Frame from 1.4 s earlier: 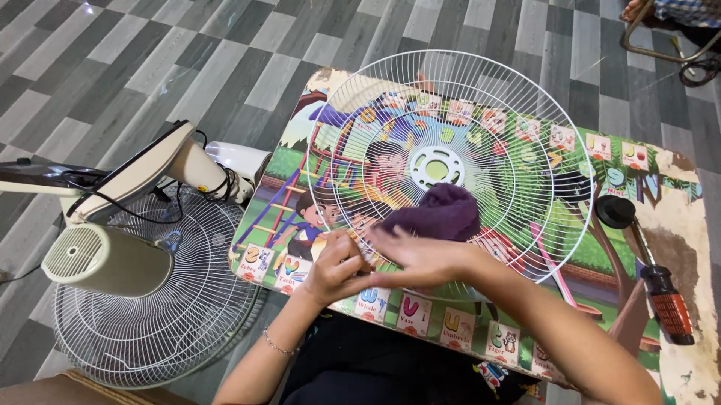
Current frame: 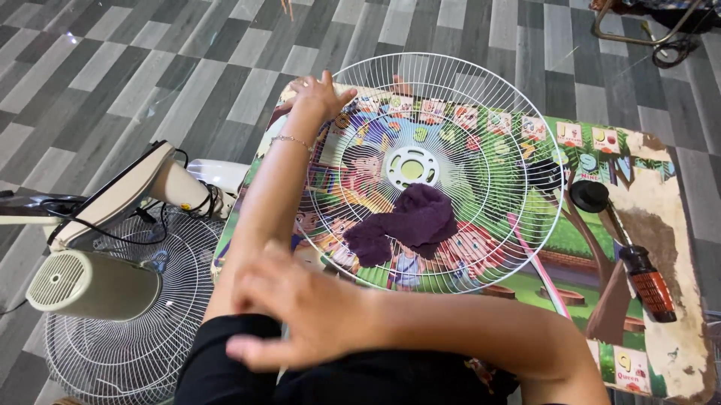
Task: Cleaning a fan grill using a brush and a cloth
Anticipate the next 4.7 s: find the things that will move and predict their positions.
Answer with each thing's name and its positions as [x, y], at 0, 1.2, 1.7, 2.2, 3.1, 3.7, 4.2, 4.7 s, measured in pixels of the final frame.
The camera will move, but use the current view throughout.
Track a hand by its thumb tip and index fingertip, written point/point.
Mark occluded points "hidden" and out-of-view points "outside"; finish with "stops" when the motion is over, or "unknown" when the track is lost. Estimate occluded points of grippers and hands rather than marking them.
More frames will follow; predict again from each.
white wire fan grill: [424, 170] [424, 170] [424, 170] [424, 170] [409, 166] stops
purple cloth: [408, 224] [408, 224] [408, 224] [408, 224] [397, 213] [405, 213] [393, 215] [394, 214]
left hand: [354, 87]/[326, 75] [356, 87]/[326, 76] [354, 88]/[325, 78] [305, 135]/[292, 108] [293, 192]/[277, 158] [294, 187]/[280, 161] [295, 187]/[282, 162] [297, 186]/[285, 165]
right hand: [238, 346]/[244, 302] [257, 327]/[258, 303] [256, 358]/[269, 328] [355, 288]/[362, 247] [309, 254]/[337, 219] [360, 242]/[353, 233] [333, 264]/[335, 235] [297, 249]/[327, 207]

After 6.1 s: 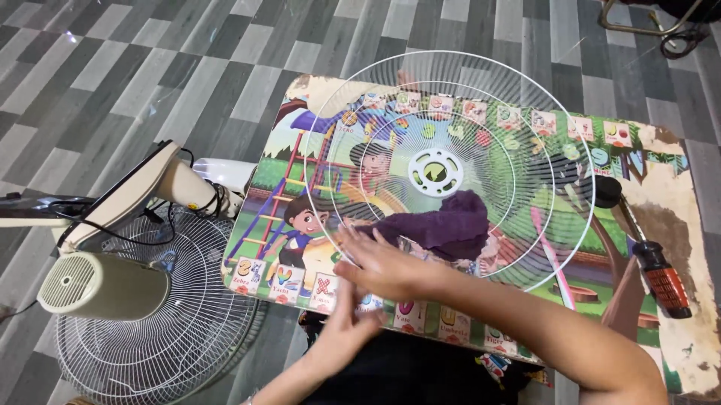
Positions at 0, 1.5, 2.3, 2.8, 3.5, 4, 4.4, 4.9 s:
white wire fan grill: [443, 173] [438, 185] [430, 180] [424, 180] stops
purple cloth: [439, 228] [450, 236] [456, 224] [447, 224] [440, 222] [437, 220] stops
left hand: [379, 318]/[358, 260] [349, 279]/[334, 238] [377, 296]/[367, 287] [391, 306]/[377, 302] [411, 312]/[416, 296] [412, 314]/[416, 300] [420, 315]/[423, 292] [346, 289]/[333, 261]
right hand: [343, 266]/[337, 229] [370, 266]/[357, 241] [373, 283]/[378, 234] [378, 289]/[366, 242] [378, 288]/[363, 252] [369, 280]/[355, 239] [363, 274]/[348, 243] [372, 271]/[360, 240]

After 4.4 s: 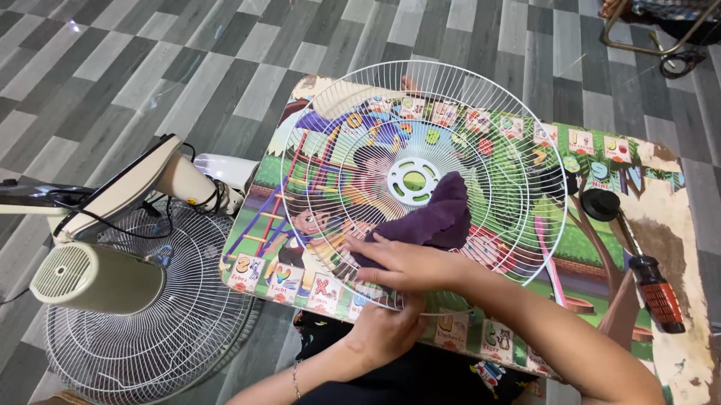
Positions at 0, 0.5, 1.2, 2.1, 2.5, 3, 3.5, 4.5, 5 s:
white wire fan grill: [419, 182] [419, 184] [410, 175] [404, 177] [403, 175] [407, 176] [406, 175] [399, 175] [396, 176]
purple cloth: [428, 222] [432, 224] [431, 210] [416, 210] [411, 211] [417, 205] [408, 212] [413, 206] [415, 205]
left hand: [418, 317]/[422, 295] [345, 291]/[333, 262] [374, 294]/[361, 296] [394, 302]/[389, 298] [396, 303]/[392, 297] [398, 304]/[388, 300] [315, 264]/[313, 254] [356, 291]/[352, 288] [382, 304]/[371, 307]
right hand: [363, 275]/[348, 245] [371, 273]/[359, 241] [360, 286]/[351, 244] [349, 274]/[342, 239] [340, 281]/[332, 249] [342, 260]/[345, 216] [345, 282]/[330, 242] [355, 286]/[335, 239] [351, 288]/[342, 242]

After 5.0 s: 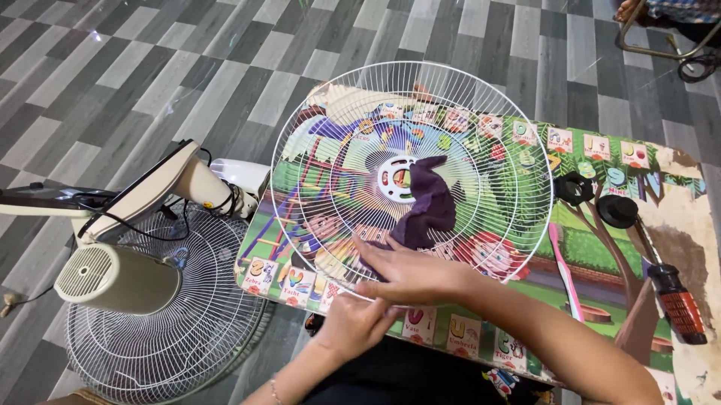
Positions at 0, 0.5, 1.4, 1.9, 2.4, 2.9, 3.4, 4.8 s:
left hand: [393, 307]/[382, 310] [341, 281]/[328, 272] [354, 285]/[344, 263] [346, 277]/[336, 275] [365, 280]/[349, 283] [331, 271]/[319, 259] [359, 281]/[350, 275] [341, 273]/[327, 262]
right hand: [363, 290]/[354, 244] [353, 298]/[359, 232] [370, 295]/[365, 240] [362, 293]/[363, 239] [362, 286]/[362, 236] [361, 310]/[357, 234] [352, 312]/[357, 237] [349, 319]/[349, 233]

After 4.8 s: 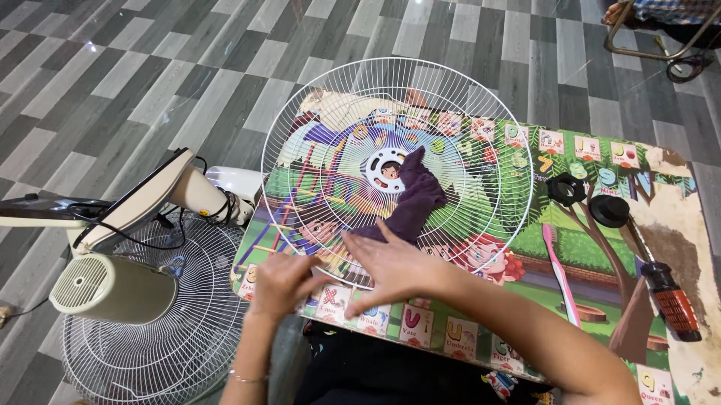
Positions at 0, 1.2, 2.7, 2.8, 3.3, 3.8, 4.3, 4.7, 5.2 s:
white wire fan grill: [394, 171] [393, 175] [388, 172] [386, 172] [382, 174] [381, 173] [379, 173] [380, 169] [343, 125]
purple cloth: [413, 199] [411, 206] [401, 204] [404, 202] [404, 199] [406, 202] [407, 203] [405, 201] [395, 178]
left hand: [335, 276]/[321, 264] [321, 275]/[309, 263] [321, 274]/[316, 267] [326, 276]/[323, 270] [357, 285]/[342, 292] [314, 279]/[304, 262] [271, 232]/[252, 221] [283, 221]/[276, 200] [230, 198]/[223, 176]
right hand: [343, 320]/[343, 235] [338, 312]/[340, 244] [329, 312]/[337, 253] [326, 295]/[338, 239] [342, 280]/[339, 229] [355, 300]/[350, 243] [364, 334]/[351, 259] [373, 327]/[360, 257] [382, 317]/[379, 247]

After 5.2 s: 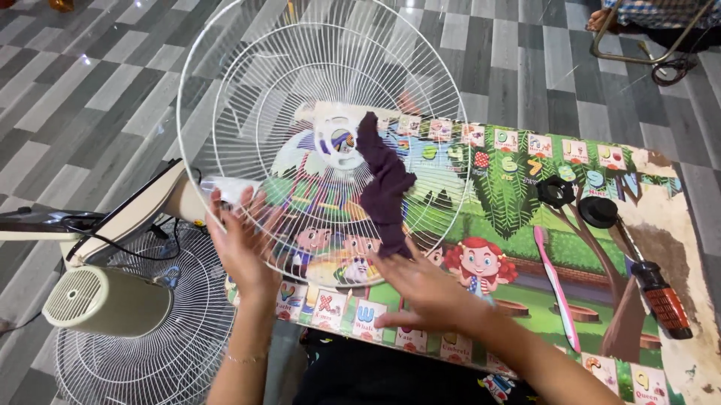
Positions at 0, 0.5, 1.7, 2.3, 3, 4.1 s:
white wire fan grill: [332, 135] [320, 151] [329, 146] [335, 151] [351, 158] [366, 163]
purple cloth: [385, 186] [388, 190] [412, 187] [401, 240] [399, 262] [403, 261]
left hand: [221, 209]/[214, 188] [221, 252]/[196, 229] [227, 259]/[197, 237] [233, 263]/[201, 244] [250, 262]/[223, 246] [263, 253]/[240, 238]
right hand: [375, 325]/[372, 254] [398, 305]/[403, 242] [404, 269]/[426, 211] [390, 375]/[351, 302] [379, 373]/[332, 306] [353, 335]/[320, 282]

